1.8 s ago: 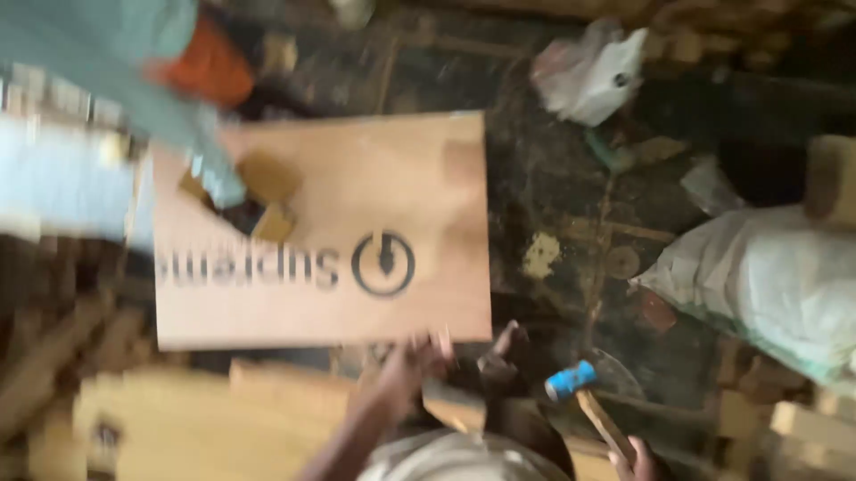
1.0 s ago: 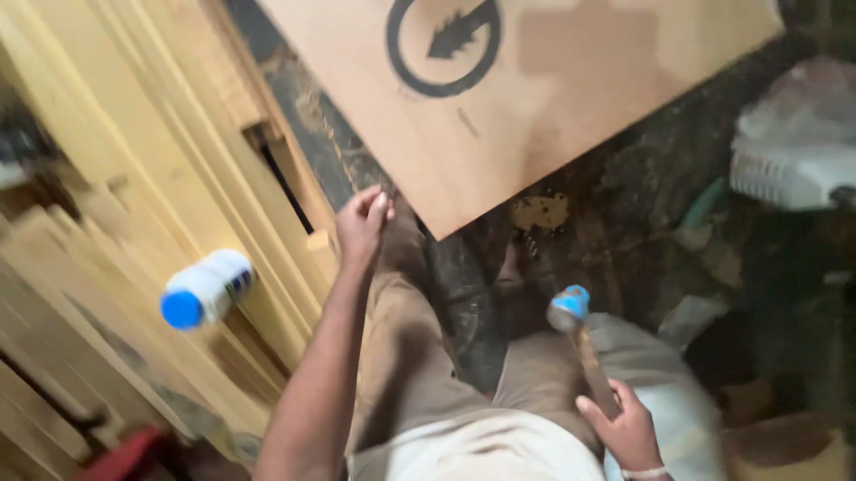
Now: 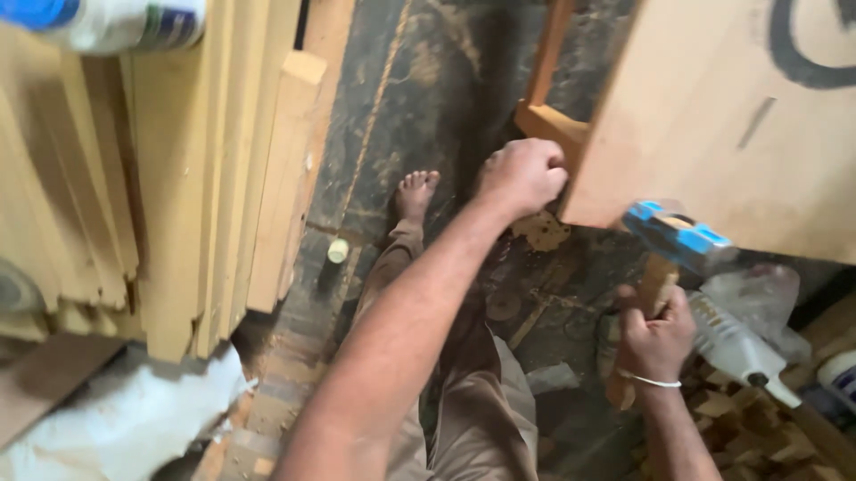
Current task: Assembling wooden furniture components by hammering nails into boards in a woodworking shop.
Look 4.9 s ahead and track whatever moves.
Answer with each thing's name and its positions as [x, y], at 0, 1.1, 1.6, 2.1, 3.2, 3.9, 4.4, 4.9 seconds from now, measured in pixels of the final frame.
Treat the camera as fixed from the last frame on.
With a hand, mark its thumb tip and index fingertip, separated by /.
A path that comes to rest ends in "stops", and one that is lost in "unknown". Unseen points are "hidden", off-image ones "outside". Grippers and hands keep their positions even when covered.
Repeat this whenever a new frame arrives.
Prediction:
blue-headed hammer with wooden handle: [659, 274] [678, 278] [712, 300] [726, 298] [741, 232] [762, 225] stops
steel nail: hidden [568, 173] [589, 178] [588, 174] hidden hidden hidden hidden
left hand: [557, 173]/[561, 165] [552, 177]/[552, 169] [569, 179]/[573, 170] [564, 175]/[570, 165] [579, 222]/[578, 223] [591, 211]/[591, 210] [596, 208]/[597, 205] [594, 207]/[596, 202]
right hand: [625, 289]/[642, 288] [635, 287]/[658, 289] [659, 295]/[698, 283] [675, 287]/[699, 279] [724, 265]/[755, 258] [737, 257]/[772, 245] stops

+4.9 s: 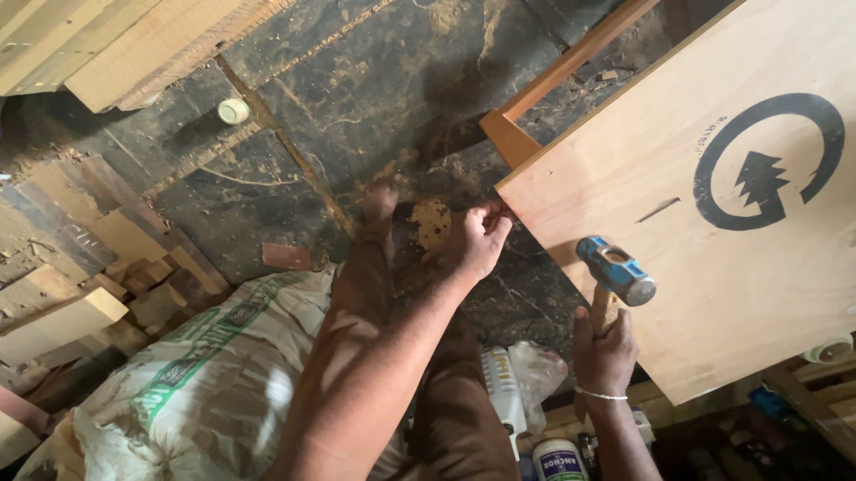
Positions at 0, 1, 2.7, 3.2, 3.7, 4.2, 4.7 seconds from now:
blue-headed hammer with wooden handle: [606, 297] [557, 246] hidden hidden [633, 231] [612, 250] [612, 254]
steel nail: hidden [509, 213] [465, 162] [496, 162] [552, 164] [542, 167] [552, 174]
left hand: [510, 214]/[513, 213] [502, 223]/[499, 219] [451, 162]/[449, 153] [487, 176]/[489, 150] [541, 172]/[548, 146] [544, 181]/[545, 172] [551, 193]/[550, 179]
right hand: [579, 310]/[601, 317] [545, 271]/[570, 262] unknown

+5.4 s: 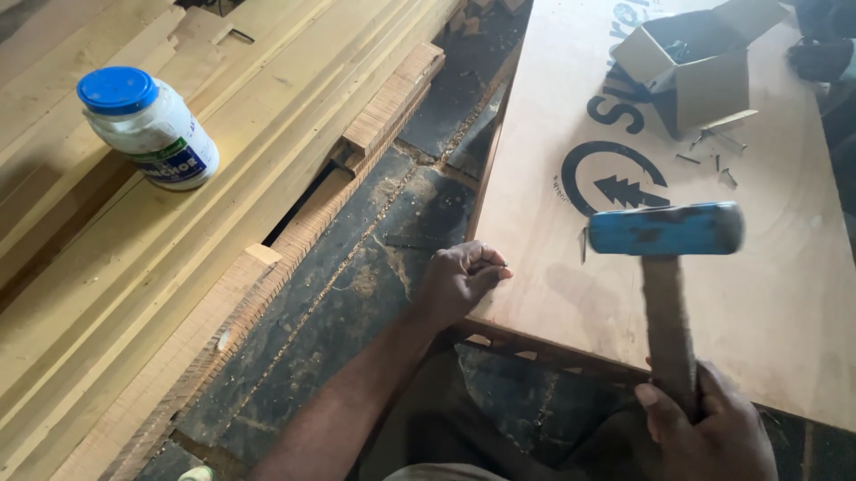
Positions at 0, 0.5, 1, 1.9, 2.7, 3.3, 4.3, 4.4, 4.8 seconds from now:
blue-headed hammer with wooden handle: [665, 294] [604, 311] [572, 304] [571, 303] [632, 266] [633, 254] [749, 287] [577, 291] [840, 394]
steel nail: [506, 270] [503, 275] [502, 277] [497, 282] [499, 291] stops
left hand: [509, 271]/[499, 265] [506, 279]/[496, 271] [505, 281]/[497, 271] [496, 282]/[492, 265] [478, 256]/[466, 244] [485, 256]/[474, 250] [483, 256]/[468, 255] stops
right hand: [637, 384]/[655, 371] [622, 408]/[650, 376] [602, 395]/[627, 382] [595, 389]/[613, 368] [651, 371]/[683, 339] [645, 349]/[658, 327] [674, 392]/[678, 377] [604, 366]/[618, 355] [626, 371]/[641, 353]

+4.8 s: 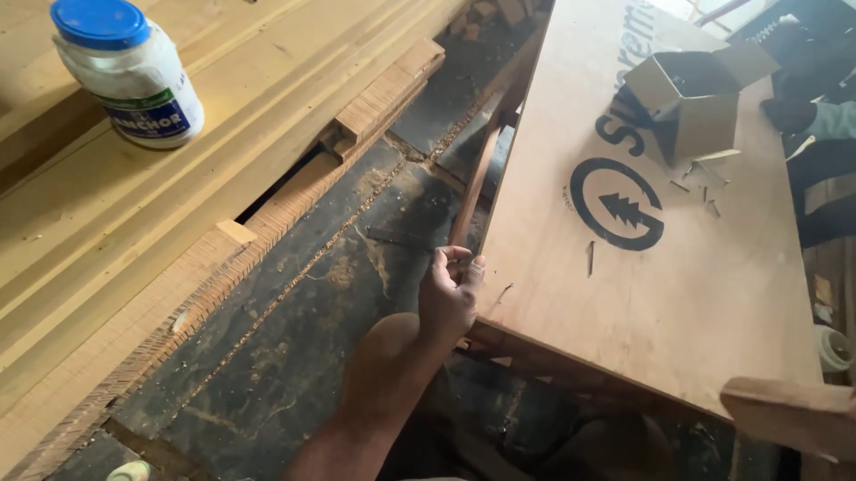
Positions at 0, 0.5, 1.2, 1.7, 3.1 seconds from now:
blue-headed hammer with wooden handle: [802, 414] [834, 261] [791, 455] [787, 288] [634, 327]
left hand: [481, 258]/[466, 254] [481, 257]/[466, 251] [482, 262]/[468, 254] [480, 256]/[471, 247] [499, 318]/[487, 278]
right hand: [609, 381]/[621, 366] [588, 379]/[605, 350] [638, 414]/[654, 399] [732, 395]/[719, 371] [685, 378]/[705, 364]

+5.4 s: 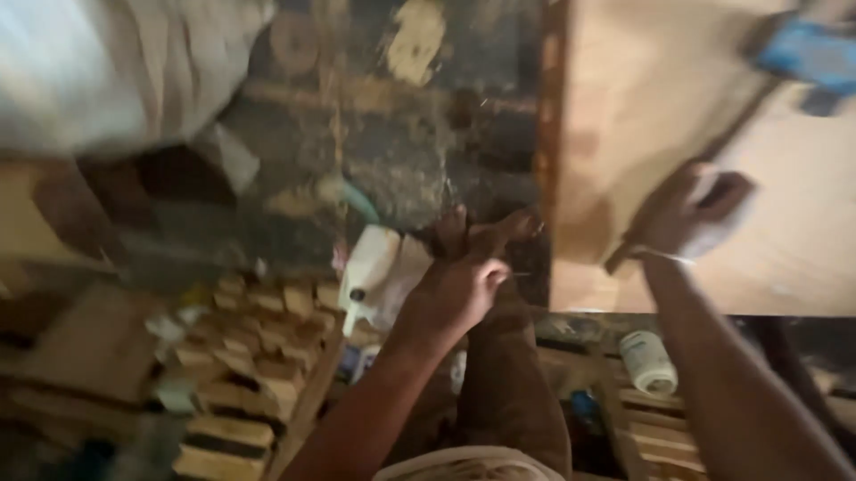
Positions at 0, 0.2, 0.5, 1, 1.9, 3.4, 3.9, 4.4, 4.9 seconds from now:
blue-headed hammer with wooden handle: [749, 107] [741, 201] [819, 186] [782, 122] [819, 236] [710, 322] stops
steel nail: hidden [508, 269] [518, 269] hidden hidden [572, 309] [573, 316] hidden hidden
left hand: [499, 275]/[500, 271] [508, 270]/[509, 271] [527, 269]/[526, 268] [550, 288]/[550, 284] [529, 293]/[528, 286] [560, 303]/[558, 299] [572, 323]/[575, 316] [588, 311]/[589, 311] [590, 312]/[593, 306]
right hand: [704, 164]/[711, 183] [797, 155]/[789, 142] [829, 119]/[851, 103] [778, 147]/[776, 169] [769, 265]/[774, 265] [684, 350]/[710, 326] stops

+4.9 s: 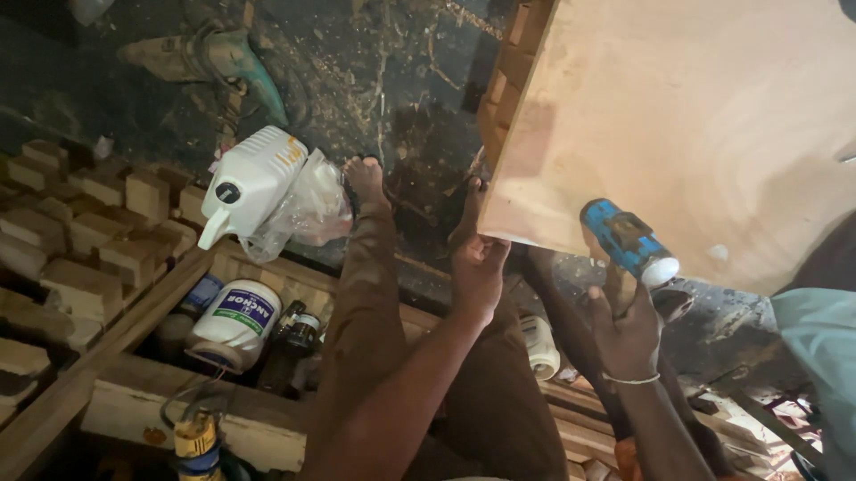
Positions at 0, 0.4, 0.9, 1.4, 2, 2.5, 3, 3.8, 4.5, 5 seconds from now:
blue-headed hammer with wooden handle: [623, 271] [628, 270] [628, 268] [604, 333] [648, 267] [599, 284] [463, 272] [373, 251] [457, 248] [451, 285]
steel nail: hidden hidden [518, 232] [520, 232] [450, 161] [513, 180] [566, 196] [544, 210] hidden hidden
left hand: [507, 236]/[511, 233] [507, 236]/[509, 235] [517, 247]/[474, 196] [517, 245]/[474, 186] [456, 192]/[451, 182] [623, 171]/[636, 164] [560, 194]/[561, 191] [540, 212]/[544, 205] [533, 202]/[533, 204] [514, 189]/[531, 194]
right hand: [592, 290]/[628, 267] [595, 291]/[628, 267] [597, 289]/[630, 265] [582, 312]/[614, 286] [630, 306]/[660, 301] [571, 314]/[586, 325] [443, 251]/[424, 250] [329, 204]/[319, 219] [408, 213]/[408, 234] [404, 240]/[407, 265]

